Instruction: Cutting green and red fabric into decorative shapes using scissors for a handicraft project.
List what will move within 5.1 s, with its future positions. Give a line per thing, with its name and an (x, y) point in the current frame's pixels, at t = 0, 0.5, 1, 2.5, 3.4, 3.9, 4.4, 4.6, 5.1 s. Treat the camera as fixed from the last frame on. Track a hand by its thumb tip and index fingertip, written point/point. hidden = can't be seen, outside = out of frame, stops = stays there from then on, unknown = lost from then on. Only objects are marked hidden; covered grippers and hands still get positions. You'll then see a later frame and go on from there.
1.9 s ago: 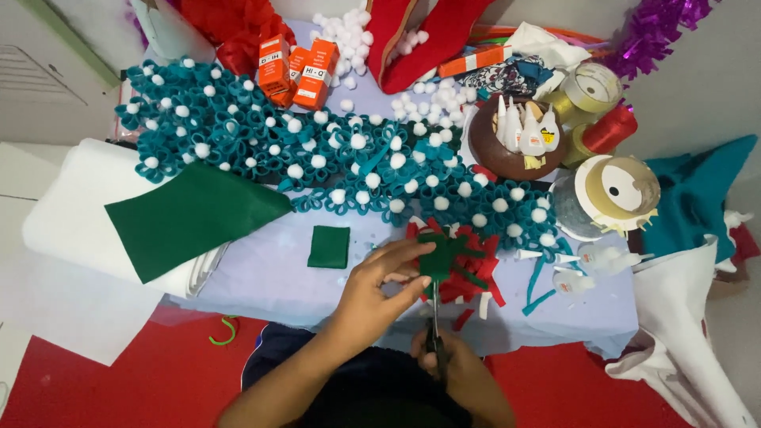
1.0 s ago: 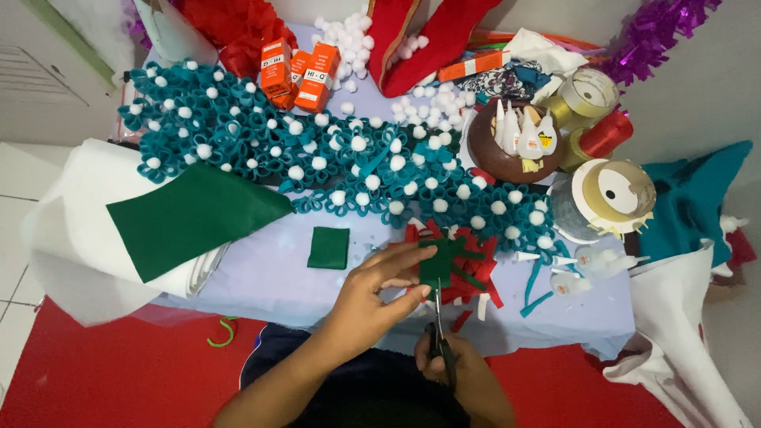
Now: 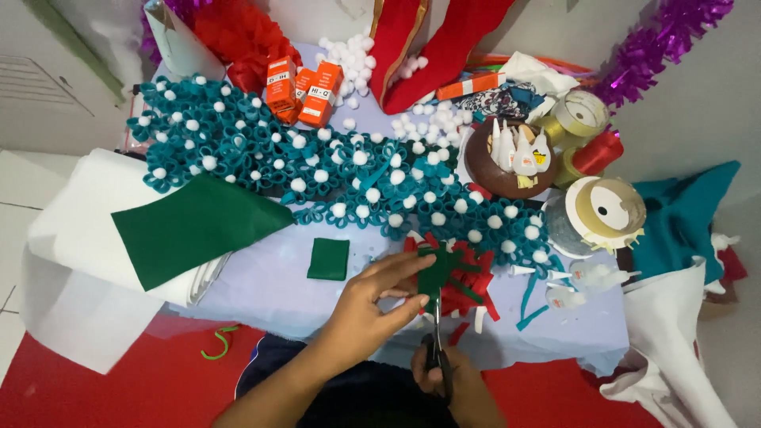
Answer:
small green felt piece: (433, 271) (436, 282) (433, 285) (437, 288) (431, 275) (432, 278) (431, 275) (431, 275) (429, 283)
left hand: (423, 300)/(431, 258) (425, 313)/(438, 270) (426, 313)/(438, 271) (431, 312)/(434, 316) (422, 296)/(430, 259) (426, 301)/(433, 261) (424, 298)/(432, 255) (423, 303)/(431, 256) (427, 310)/(434, 261)
right hand: (433, 366)/(418, 376) (442, 363)/(419, 370) (430, 356)/(419, 375) (438, 332)/(423, 356) (415, 355)/(408, 370) (418, 354)/(412, 369) (418, 357)/(415, 368) (417, 354)/(413, 370) (420, 347)/(417, 363)

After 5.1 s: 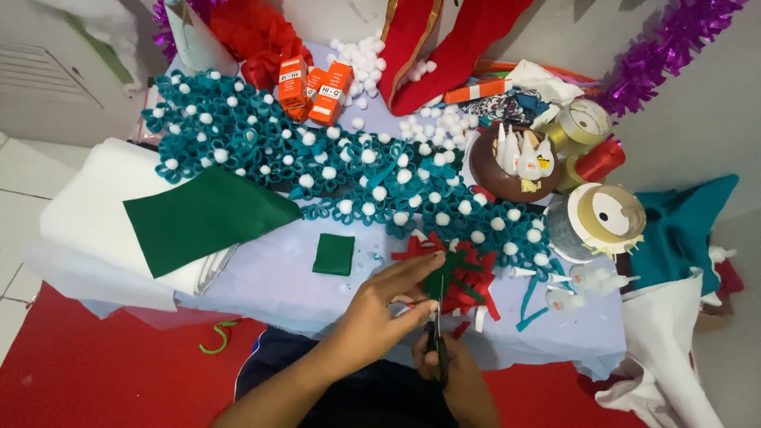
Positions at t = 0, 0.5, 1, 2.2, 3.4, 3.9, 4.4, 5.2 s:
black-handled scissors: (438, 331) (439, 333) (441, 332) (484, 313) (478, 332) (451, 312) (450, 322) (434, 353)
folded green felt strip: (334, 254) (334, 254) (334, 254) (334, 254) (339, 251) (398, 295) (394, 325) (396, 278)
left hand: (432, 307)/(441, 259) (434, 318)/(445, 263) (435, 321)/(446, 266) (443, 296)/(447, 266) (344, 266)/(342, 250) (379, 275)/(391, 253) (404, 327)/(419, 290) (393, 275)/(402, 245)
right hand: (422, 346)/(418, 361) (431, 350)/(418, 360) (435, 341)/(422, 358) (517, 317)/(485, 355) (491, 346)/(446, 364) (409, 322)/(418, 307) (417, 329)/(419, 321) (426, 379)/(405, 377)

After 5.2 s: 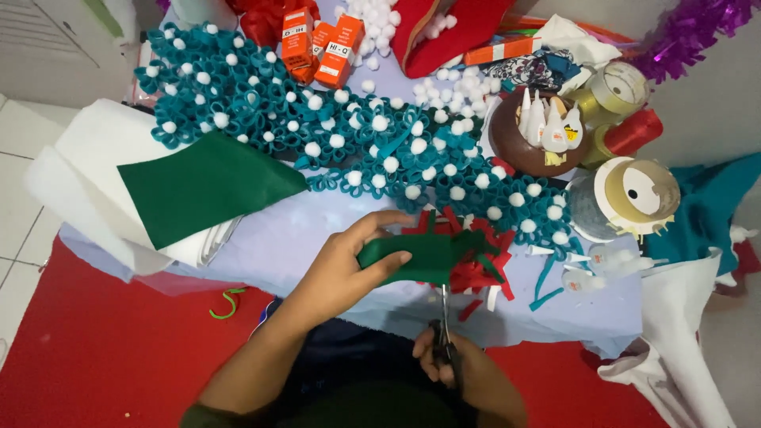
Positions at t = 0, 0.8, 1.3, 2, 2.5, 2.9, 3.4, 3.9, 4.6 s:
folded green felt strip: (409, 258) (410, 272) (410, 271) (408, 264) (411, 283) (414, 284) (413, 288) (419, 294) (422, 288)
left hand: (406, 254)/(416, 222) (408, 267)/(440, 255) (409, 266)/(442, 251) (409, 260)/(440, 239) (414, 277)/(447, 250) (418, 278)/(450, 248) (417, 282)/(449, 249) (423, 290)/(455, 256) (434, 275)/(435, 264)
right hand: (435, 360)/(413, 354) (439, 352)/(426, 358) (440, 355)/(430, 361) (446, 352)/(431, 362) (454, 361)/(431, 362) (444, 347)/(430, 358) (456, 356)/(430, 359) (447, 348)/(427, 355) (450, 350)/(426, 354)

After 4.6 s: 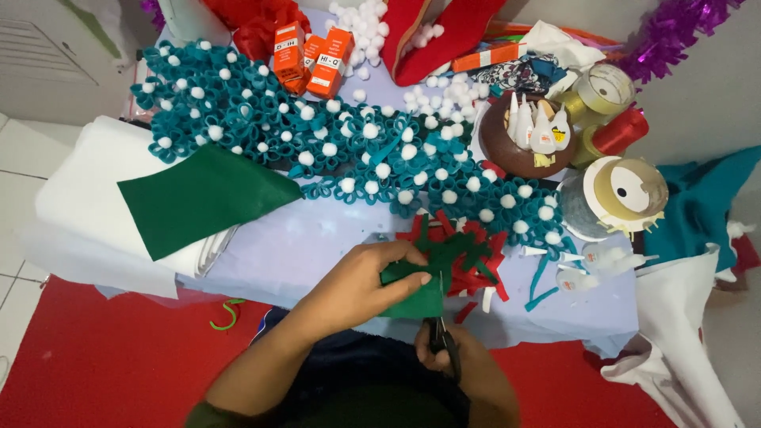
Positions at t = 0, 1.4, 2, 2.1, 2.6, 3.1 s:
black-handled scissors: (441, 327) (470, 314) (485, 321) (487, 324) stops
folded green felt strip: (413, 291) (457, 277) (474, 284) stops
left hand: (424, 278)/(426, 268) (477, 262)/(473, 260) (488, 274)/(487, 275) stops
right hand: (444, 353)/(422, 358) (472, 332)/(447, 344) (492, 335)/(459, 349) (493, 339)/(458, 347) (494, 348)/(461, 358) (493, 347)/(464, 356)

